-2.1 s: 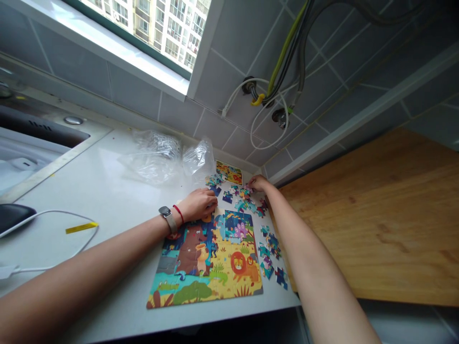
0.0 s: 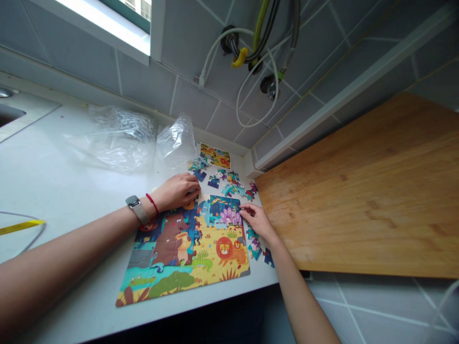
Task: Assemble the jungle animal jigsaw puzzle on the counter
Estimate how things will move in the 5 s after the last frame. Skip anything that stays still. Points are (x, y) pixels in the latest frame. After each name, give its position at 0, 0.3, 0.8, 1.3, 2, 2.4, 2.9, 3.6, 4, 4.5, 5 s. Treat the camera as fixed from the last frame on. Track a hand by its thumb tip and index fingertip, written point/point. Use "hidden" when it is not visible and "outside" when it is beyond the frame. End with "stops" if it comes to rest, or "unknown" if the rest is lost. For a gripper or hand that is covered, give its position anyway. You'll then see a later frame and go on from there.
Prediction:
white and teal puzzle piece: hidden hidden hidden hidden hidden hidden hidden hidden hidden (222, 165) (232, 174)
left hand: (199, 191)/(198, 195) (200, 192)/(198, 195) (200, 191)/(198, 195) (200, 191)/(198, 195) (202, 193)/(198, 195) (204, 195)/(200, 194) (212, 216)/(218, 197) (216, 221)/(220, 204) (219, 183)/(220, 175) (223, 176)/(223, 168) (240, 176)/(224, 172)
right hand: (240, 211)/(238, 208) (239, 216)/(238, 212) (236, 221)/(233, 211) (235, 221)/(233, 212) (257, 248)/(252, 246) (250, 254)/(243, 252) (252, 260)/(243, 258) (255, 258)/(247, 258) stops

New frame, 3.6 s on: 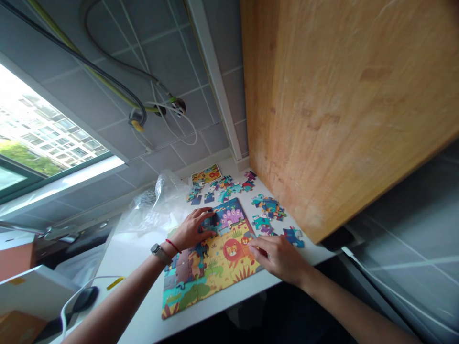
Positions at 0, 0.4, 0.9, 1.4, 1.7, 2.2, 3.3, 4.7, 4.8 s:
white and teal puzzle piece: hidden hidden (210, 180) (205, 186) (217, 212) (239, 276) (210, 261) (222, 253) (223, 253)
left hand: (214, 231)/(215, 214) (208, 197)/(209, 190) (216, 187)/(215, 181) (208, 184)/(201, 187) (214, 214)/(209, 217) (233, 289)/(229, 296) (191, 278)/(196, 264) (191, 274)/(195, 264) (191, 274)/(195, 264)
right hand: (250, 248)/(247, 251) (252, 247)/(245, 250) (252, 246)/(246, 249) (254, 246)/(247, 249) (254, 244)/(247, 242) (246, 295)/(236, 270) (213, 267)/(206, 259) (228, 255)/(223, 250) (228, 254)/(224, 250)

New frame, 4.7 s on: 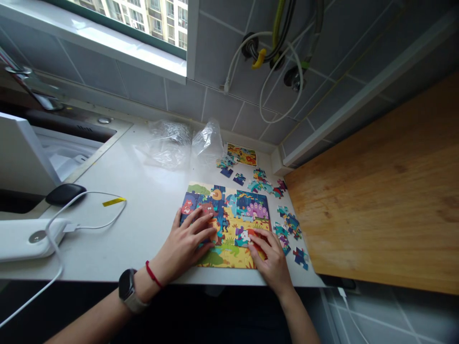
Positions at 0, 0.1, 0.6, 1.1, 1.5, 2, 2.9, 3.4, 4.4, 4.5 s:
purple and teal puzzle piece: (284, 244) (284, 244) (284, 244) (284, 244) (284, 244) (293, 249) (273, 258) (274, 254) (261, 242) (261, 242)
left hand: (211, 240)/(216, 232) (210, 239)/(216, 232) (208, 240)/(215, 233) (215, 236)/(220, 224) (251, 212)/(253, 209) (236, 246)/(242, 241) (241, 318)/(251, 287) (236, 282)/(248, 254) (229, 276)/(246, 246) (229, 280)/(245, 248)
right hand: (253, 244)/(249, 237) (253, 243)/(249, 237) (253, 242)/(249, 236) (273, 252)/(266, 245) (288, 255)/(290, 244) (286, 248)/(289, 238) (274, 256)/(278, 262) (272, 253)/(273, 259) (281, 236)/(281, 222) (281, 237)/(281, 222)

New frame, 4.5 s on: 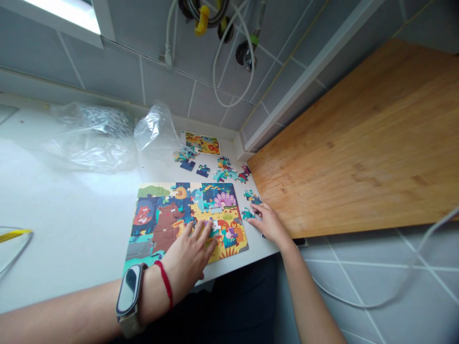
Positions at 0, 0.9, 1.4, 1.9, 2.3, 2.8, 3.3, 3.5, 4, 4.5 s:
teal puzzle piece: (247, 214) (228, 229) (227, 229) (231, 230) (235, 229) (228, 229) stops
left hand: (203, 277)/(216, 240) (206, 241)/(213, 227) (204, 245)/(215, 225) (204, 244)/(214, 226) (204, 245)/(215, 224) (204, 247)/(216, 225) stops
right hand: (249, 218)/(248, 205) (229, 231)/(230, 233) (228, 235)/(231, 226) (229, 233)/(234, 228) (231, 231)/(233, 224) (225, 230)/(233, 241) (226, 230)/(232, 233) (225, 232)/(230, 220) (223, 235)/(224, 226) (222, 235)/(224, 229)

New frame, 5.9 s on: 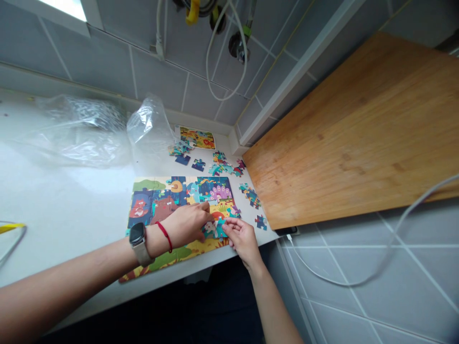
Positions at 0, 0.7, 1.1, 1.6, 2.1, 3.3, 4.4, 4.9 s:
purple and teal puzzle piece: (222, 231) (240, 246) (258, 250) (273, 241) (274, 234) (265, 232) (267, 237) (266, 239)
teal puzzle piece: (222, 224) (225, 230) (234, 234) (246, 225) (247, 220) (243, 222) (243, 227) (243, 228)
dark teal puzzle piece: hidden hidden (233, 168) (235, 176) (215, 216) (222, 211) (233, 213) (235, 216)
left hand: (200, 240)/(210, 225) (220, 204)/(220, 195) (232, 176)/(237, 167) (236, 182)/(242, 186) (209, 225)/(216, 231) (217, 221)/(223, 223) (241, 223)/(232, 224) (235, 227)/(231, 227)
right hand: (222, 224)/(223, 222) (226, 232)/(221, 222) (236, 237)/(226, 227) (250, 229)/(239, 217) (252, 225)/(242, 216) (246, 227)/(236, 212) (246, 230)/(239, 222) (244, 233)/(239, 227)

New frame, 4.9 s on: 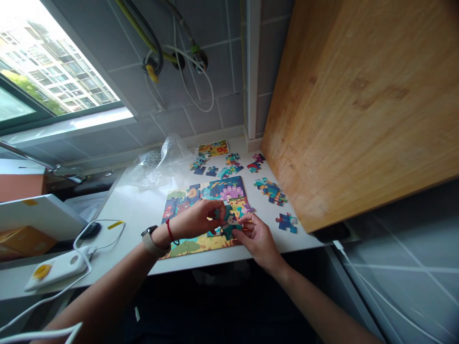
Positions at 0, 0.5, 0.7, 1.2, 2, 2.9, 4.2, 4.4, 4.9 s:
purple and teal puzzle piece: (229, 232) (224, 235) (223, 238) (204, 249) (222, 240) (226, 236) (227, 237) (229, 238) (231, 240)
teal puzzle piece: (235, 225) (224, 230) (221, 235) (195, 249) (200, 240) (196, 234) stops
dark teal puzzle piece: (224, 212) (231, 216) (230, 218) (212, 230) hidden hidden hidden hidden hidden
left hand: (225, 223)/(219, 223) (223, 224)/(235, 212) (220, 226)/(231, 217) (204, 241)/(218, 229) (204, 233)/(218, 232) (199, 235)/(204, 225) (200, 245)/(208, 237) (201, 246)/(208, 237) (207, 251)/(216, 243)
right hand: (232, 229)/(240, 225) (228, 232)/(235, 229) (226, 233)/(236, 231) (210, 246)/(221, 244) (235, 257)/(224, 250) (231, 246)/(225, 236) (237, 245)/(222, 239) (240, 246)/(224, 241) (240, 248)/(227, 239)

